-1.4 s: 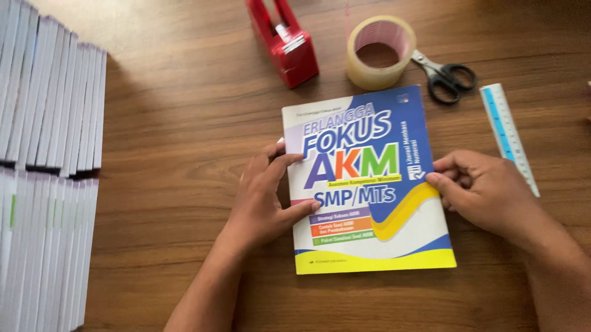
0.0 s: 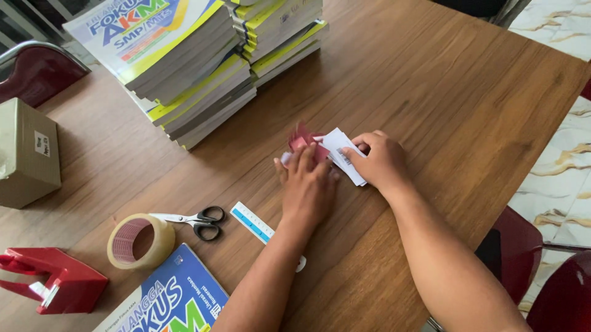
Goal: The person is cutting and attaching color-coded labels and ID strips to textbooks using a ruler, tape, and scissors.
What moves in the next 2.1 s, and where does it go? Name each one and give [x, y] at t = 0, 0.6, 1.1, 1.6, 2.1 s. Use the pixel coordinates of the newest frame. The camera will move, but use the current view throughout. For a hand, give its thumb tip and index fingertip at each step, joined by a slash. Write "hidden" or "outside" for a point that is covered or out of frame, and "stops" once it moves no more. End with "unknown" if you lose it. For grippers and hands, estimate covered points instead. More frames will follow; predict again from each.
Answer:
white barcode label strip: [344, 155] [342, 155] [341, 159] [347, 161] [364, 143]
left hand: [336, 178]/[330, 163] [339, 162]/[334, 146] [343, 169]/[328, 145] [342, 170]/[337, 147] [323, 166]/[305, 146]
right hand: [347, 154]/[354, 148] [342, 155]/[354, 145] [350, 156]/[350, 150] [354, 156]/[354, 148] [371, 124]/[371, 123]

